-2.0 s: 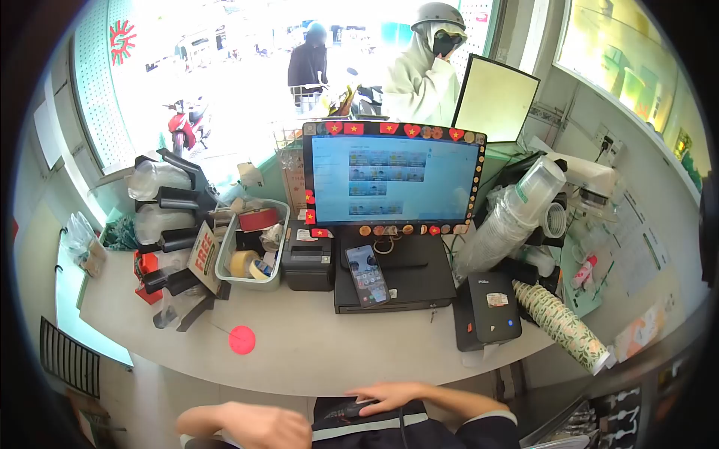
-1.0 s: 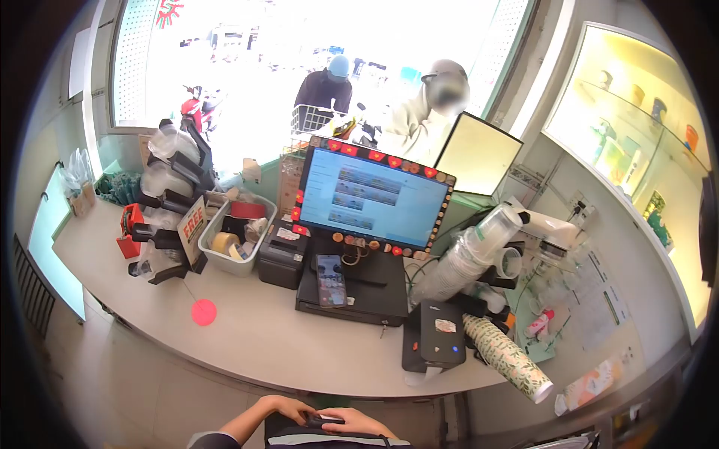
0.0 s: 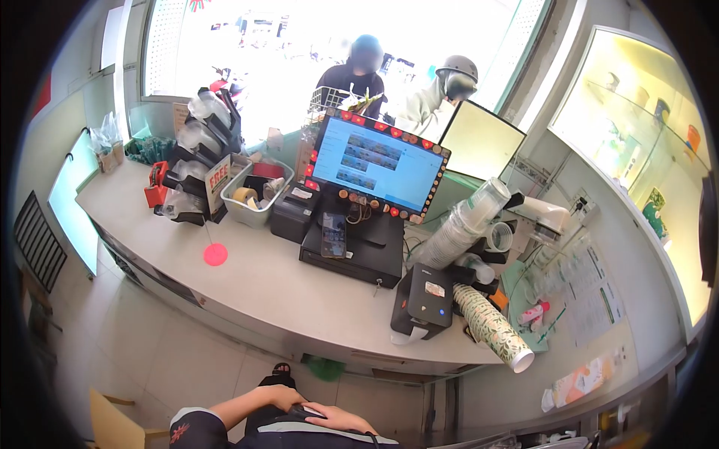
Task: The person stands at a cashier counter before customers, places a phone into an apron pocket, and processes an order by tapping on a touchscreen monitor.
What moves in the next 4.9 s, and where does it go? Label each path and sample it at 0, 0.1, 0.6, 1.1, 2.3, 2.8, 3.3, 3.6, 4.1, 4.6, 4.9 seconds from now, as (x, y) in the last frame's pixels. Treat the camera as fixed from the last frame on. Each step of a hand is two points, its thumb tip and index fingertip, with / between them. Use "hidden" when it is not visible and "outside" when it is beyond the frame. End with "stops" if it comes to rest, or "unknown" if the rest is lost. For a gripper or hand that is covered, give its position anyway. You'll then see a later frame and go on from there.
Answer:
black phone-like device: (304, 412) (302, 409) (292, 366) hidden hidden hidden hidden hidden (295, 338) hidden hidden
left hand: (289, 412)/(304, 406) (284, 412)/(302, 406) (283, 367)/(298, 364) (292, 335)/(293, 334) (315, 346)/(315, 347) (313, 351)/(311, 351) (311, 352)/(311, 352) (292, 344)/(294, 342) (285, 337)/(281, 334) (294, 338)/(288, 340) (301, 363)/(297, 368)
right hand: (306, 419)/(303, 406) (304, 417)/(299, 402) (294, 368)/(289, 358) (293, 342)/(292, 338) (300, 366)/(291, 346) (296, 346)/(290, 337) (289, 342)/(284, 336) (290, 344)/(289, 341) (283, 346)/(296, 342) (294, 348)/(299, 346) (297, 351)/(295, 345)

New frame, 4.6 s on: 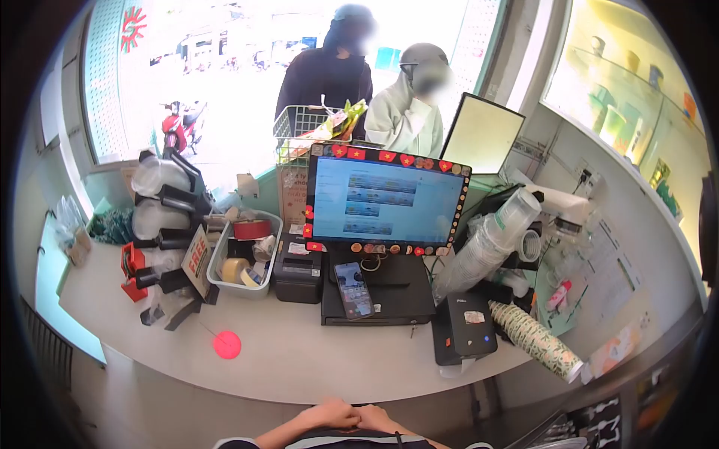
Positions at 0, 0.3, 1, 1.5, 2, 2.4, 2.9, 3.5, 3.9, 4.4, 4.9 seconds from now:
left hand: (354, 422)/(347, 422) (365, 435)/(360, 436) (361, 427)/(342, 440) (290, 419)/(293, 423) outside outside (250, 443)/(250, 442) (427, 389)/(424, 392) (418, 391)/(415, 394) (372, 407)/(377, 408) (342, 404)/(346, 397)
right hand: (353, 423)/(355, 417) (355, 423)/(350, 417) (365, 416)/(360, 409) (388, 424)/(391, 430) outside outside (404, 441)/(401, 443) outside outside (432, 442)/(431, 443) (416, 415)/(416, 416)

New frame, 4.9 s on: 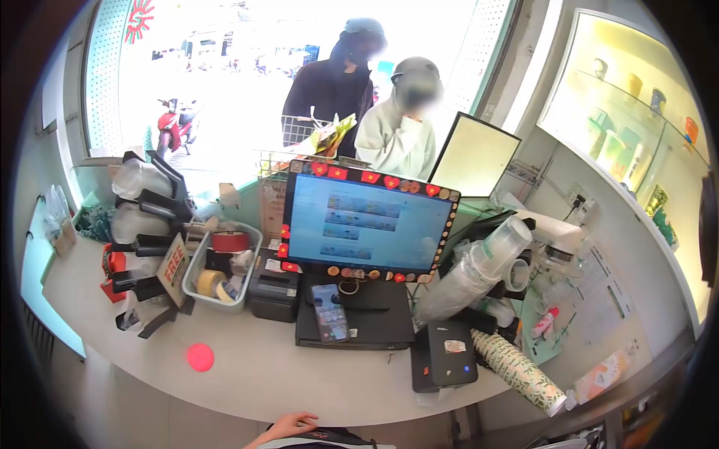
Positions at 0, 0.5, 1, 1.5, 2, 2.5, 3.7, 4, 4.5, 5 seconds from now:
left hand: (312, 427)/(317, 420) (328, 429)/(329, 427) (329, 428)/(323, 421) (331, 429)/(324, 418) (330, 431)/(335, 403) (330, 431)/(335, 406) stops
right hand: (391, 439)/(392, 439) (346, 413)/(342, 417) (340, 388)/(343, 404) (338, 386)/(344, 403) (337, 399)/(341, 399) (329, 407)/(336, 397) (328, 409)/(335, 400) stops

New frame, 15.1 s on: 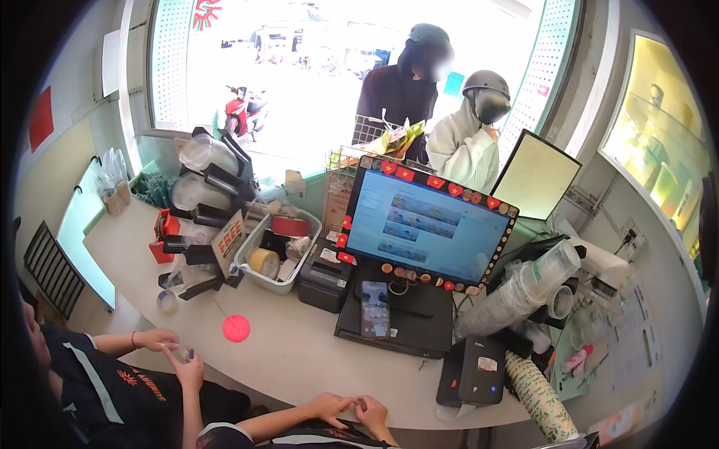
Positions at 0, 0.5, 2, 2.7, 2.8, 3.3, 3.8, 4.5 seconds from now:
left hand: (347, 428)/(356, 402) (348, 426)/(355, 403) (352, 409)/(354, 405) (330, 383)/(326, 367) (322, 377)/(315, 359) (317, 353)/(306, 333) (315, 341)/(306, 322) (315, 342)/(306, 322)
right hand: (356, 402)/(358, 399) (354, 402)/(358, 399) (354, 407)/(358, 401) (356, 399)/(359, 399) (357, 399)/(360, 399) (357, 399)/(360, 399) (348, 387)/(350, 387) (312, 375)/(312, 373)

